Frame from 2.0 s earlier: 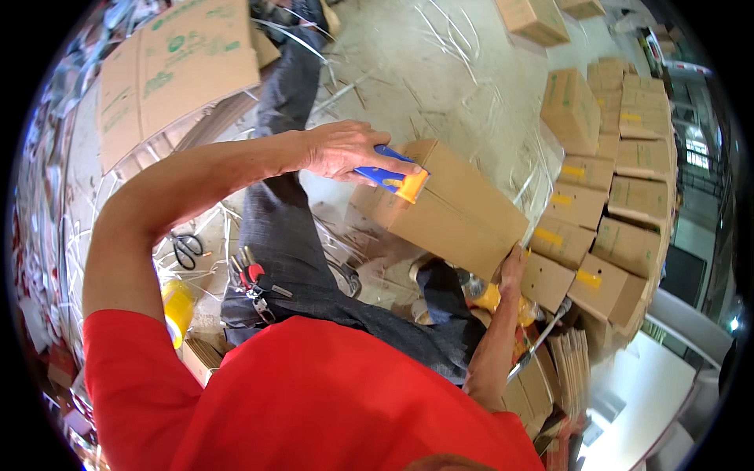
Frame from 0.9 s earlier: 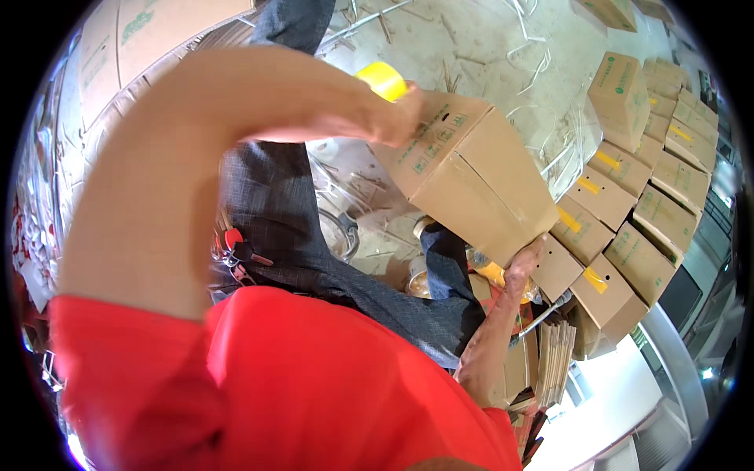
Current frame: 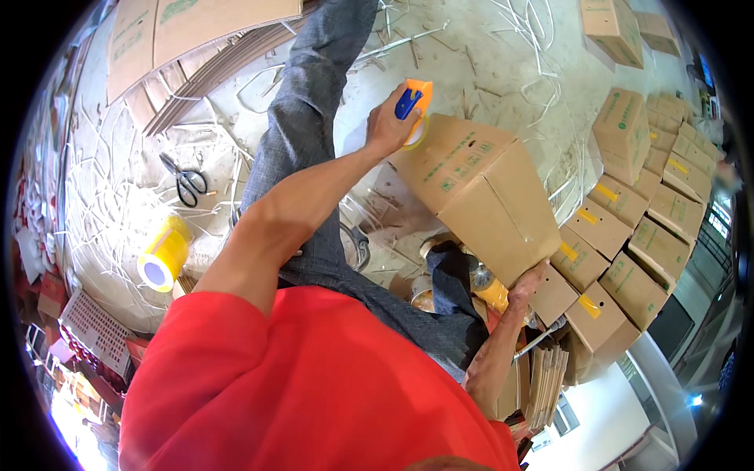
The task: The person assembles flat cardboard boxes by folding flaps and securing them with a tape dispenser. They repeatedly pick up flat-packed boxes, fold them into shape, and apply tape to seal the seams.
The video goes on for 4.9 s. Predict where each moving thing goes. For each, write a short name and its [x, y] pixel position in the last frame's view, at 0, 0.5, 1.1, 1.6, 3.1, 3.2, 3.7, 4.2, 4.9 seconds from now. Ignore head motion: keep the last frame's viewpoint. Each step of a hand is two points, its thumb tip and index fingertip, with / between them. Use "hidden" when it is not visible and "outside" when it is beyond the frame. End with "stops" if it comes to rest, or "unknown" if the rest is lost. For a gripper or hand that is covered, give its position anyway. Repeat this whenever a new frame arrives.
blue and orange tape dispenser: [413, 110] [404, 117] [423, 117] [280, 72] [234, 152] stops
brown cardboard box with green print: [481, 195] [476, 197] [486, 200] [491, 207] [520, 266] [524, 322] hidden hidden hidden
brown cardboard box with green print: [194, 26] [194, 26] [194, 26] [194, 26] [194, 26] [194, 26] [194, 26] [149, 18] [140, 15]
left hand: [421, 112]/[408, 84] [411, 117]/[396, 91] [430, 122]/[414, 93] [270, 121]/[235, 71] [521, 297]/[540, 256] [556, 301]/[568, 254] [673, 218]/[706, 158] [218, 68]/[201, 25] [202, 37]/[209, 8]
right hand: [549, 260]/[536, 250] [546, 259]/[532, 248] [551, 265]/[539, 253] [548, 281]/[537, 272] [553, 283]/[548, 274] [584, 311]/[584, 302] [561, 301]/[563, 293] [508, 262]/[509, 251] [493, 246]/[498, 234]

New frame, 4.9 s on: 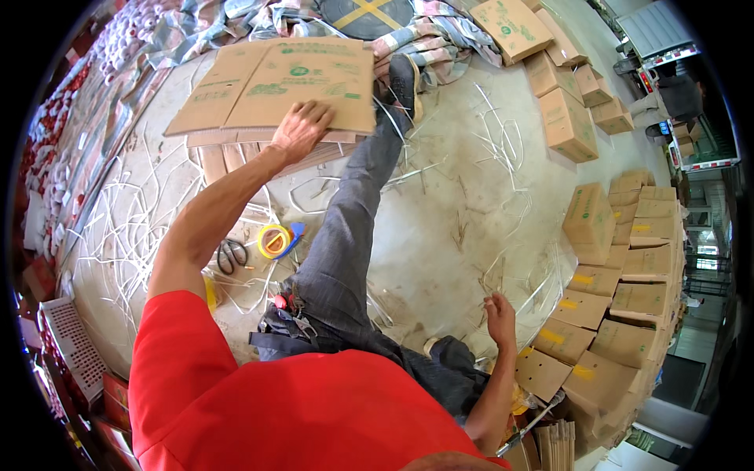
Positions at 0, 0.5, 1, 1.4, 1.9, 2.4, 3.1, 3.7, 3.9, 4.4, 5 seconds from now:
brown cardboard box with green print: [280, 87] [475, 203] [526, 302] [539, 307] [537, 314] [539, 294] [520, 267] [535, 279] [540, 275] [526, 268] [532, 272]
left hand: [322, 130]/[331, 113] [533, 296]/[540, 289] [506, 255]/[497, 243] [497, 267]/[482, 258] [477, 277]/[478, 265] [498, 227]/[494, 218] [493, 210]/[500, 200] [493, 230]/[511, 209] [500, 231]/[519, 211] [501, 261]/[503, 243] [522, 274]/[517, 251]
right hand: [489, 303]/[491, 296] [562, 317]/[567, 298] [560, 343]/[555, 335] [565, 336]/[558, 332] [558, 346]/[555, 338] [547, 325]/[546, 319] [517, 294]/[540, 284] [538, 285]/[562, 269] [537, 279]/[562, 264] [526, 290]/[541, 276] [550, 300]/[545, 295]

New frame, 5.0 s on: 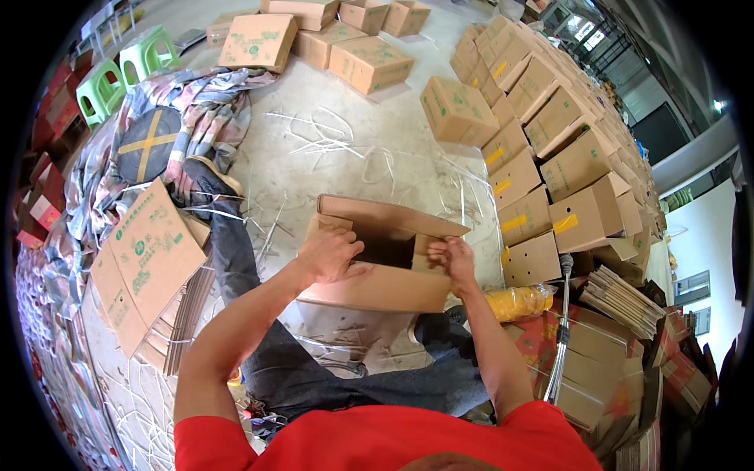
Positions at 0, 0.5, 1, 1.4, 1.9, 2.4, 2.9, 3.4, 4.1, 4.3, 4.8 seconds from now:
blue and orange tape dispenser: [236, 377] [236, 377] [236, 377] [236, 377] [236, 377] [236, 377] hidden hidden hidden hidden [214, 385]
brown cardboard box with green print: [379, 257] [384, 262] [392, 256] [379, 264] [360, 264] [359, 279] [361, 292] [364, 277] [359, 269] [356, 270] [338, 298]
left hand: [370, 269]/[352, 253] [377, 267]/[363, 247] [376, 260]/[362, 243] [335, 267]/[303, 237] [313, 272]/[287, 248] [359, 230]/[359, 194] [389, 266]/[403, 249] [379, 266]/[396, 254] [381, 261]/[393, 242] [364, 265]/[370, 242] [225, 379]/[218, 374]
right hand: [446, 244]/[440, 242] [451, 276]/[451, 282] [458, 272]/[461, 270] [439, 280]/[437, 274] [423, 275]/[421, 274] [420, 283]/[421, 283] [419, 280]/[421, 279] [422, 279]/[428, 267] [424, 260]/[415, 266] [423, 263]/[412, 270] [410, 290]/[406, 291]

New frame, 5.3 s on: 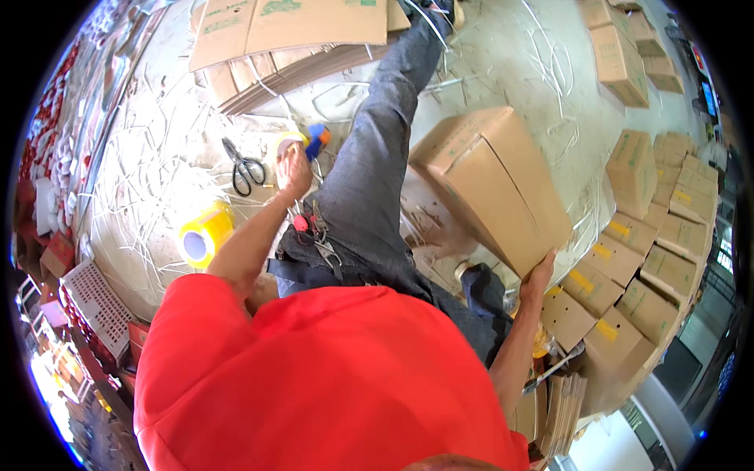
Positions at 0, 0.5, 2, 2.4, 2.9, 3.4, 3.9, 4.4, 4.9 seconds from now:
blue and orange tape dispenser: [306, 144] [588, 184] [617, 276] [619, 288] [617, 287] [613, 280] [612, 284] [613, 281] [608, 258]
brown cardboard box with green print: [495, 188] [521, 193] [525, 191] [525, 191] [525, 191] [525, 191] [529, 193] [559, 221] [518, 183]
left hand: [305, 159]/[300, 149] [538, 186]/[546, 151] [586, 257]/[608, 243] [583, 258]/[612, 268] [583, 253]/[603, 263] [582, 253]/[599, 259] [584, 256]/[598, 260] [588, 259]/[596, 258] [587, 246]/[596, 246]
right hand: [556, 248]/[542, 240] [559, 244]/[544, 239] [598, 267]/[587, 265] [596, 271]/[585, 268] [582, 283]/[572, 286] [556, 255]/[547, 258] [543, 228]/[533, 226] [584, 233]/[583, 220] [539, 217]/[529, 212]

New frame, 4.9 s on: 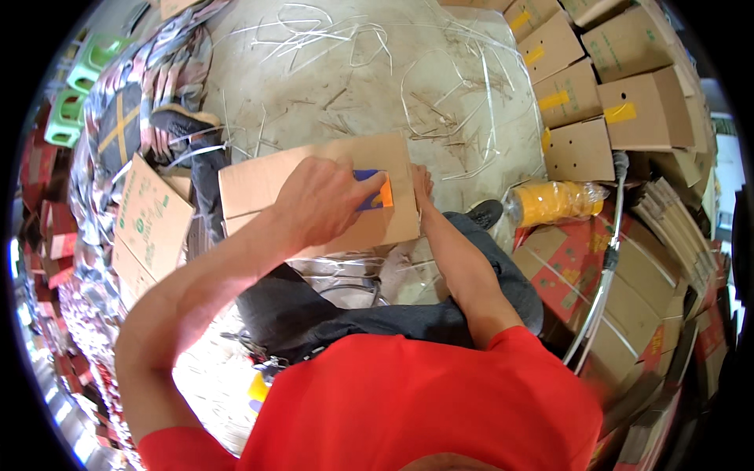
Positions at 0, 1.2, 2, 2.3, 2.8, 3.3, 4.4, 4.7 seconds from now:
blue and orange tape dispenser: [371, 190] [185, 270] [260, 211] [270, 202] [267, 188] [234, 219] [270, 210] [257, 215]
brown cardboard box with green print: [320, 198] [270, 249] [341, 195] [333, 190] [334, 194] [328, 214] [335, 204] [323, 204]
left hand: [360, 200]/[376, 176] [193, 270]/[203, 243] [275, 218]/[276, 195] [281, 212]/[284, 191] [295, 204]/[297, 196] [250, 207]/[241, 194] [277, 199]/[264, 195] [267, 206]/[256, 200]
right hand: [392, 167]/[390, 170] [381, 192]/[379, 203] [471, 164]/[466, 166] [468, 163]/[467, 165] [468, 167]/[467, 170] [463, 171]/[462, 171] [466, 171]/[464, 172] [454, 163]/[455, 163]

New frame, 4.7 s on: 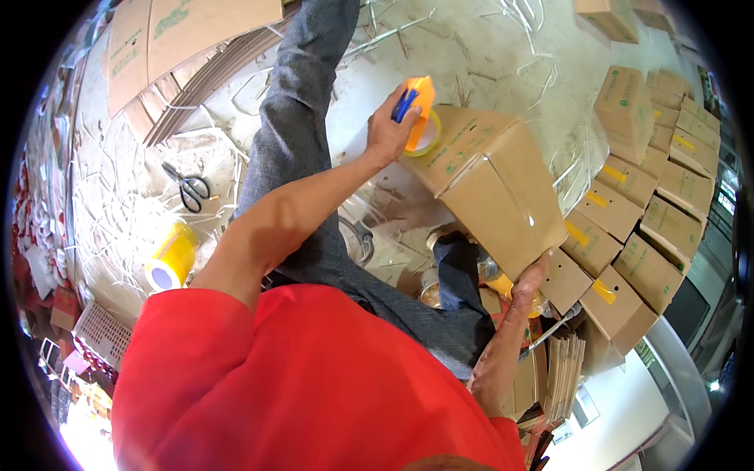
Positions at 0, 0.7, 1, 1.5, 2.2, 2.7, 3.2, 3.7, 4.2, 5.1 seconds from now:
blue and orange tape dispenser: [417, 113] [412, 117] [319, 74] [230, 161] [224, 172] [224, 172] [224, 172] [224, 172] [224, 172] hidden
brown cardboard box with green print: [489, 188] [488, 194] [480, 200] [493, 200] [498, 232] [543, 323] hidden hidden hidden hidden
brown cardboard box with green print: [188, 33] [188, 33] [188, 33] [188, 33] [188, 33] [188, 33] [188, 33] [188, 33] [169, 18] [407, 102]
left hand: [418, 109]/[406, 86] [416, 114]/[400, 88] [319, 107]/[289, 48] [241, 170]/[225, 145] [447, 166]/[429, 147] [567, 277]/[571, 251] unknown
right hand: [552, 250]/[541, 240] [549, 256]/[536, 247] [547, 267]/[536, 256] [550, 270]/[537, 263] [549, 292]/[535, 286] [585, 298]/[585, 291] [587, 306]/[588, 300] [531, 277]/[535, 265] [503, 265]/[507, 253] [565, 333]/[609, 278]

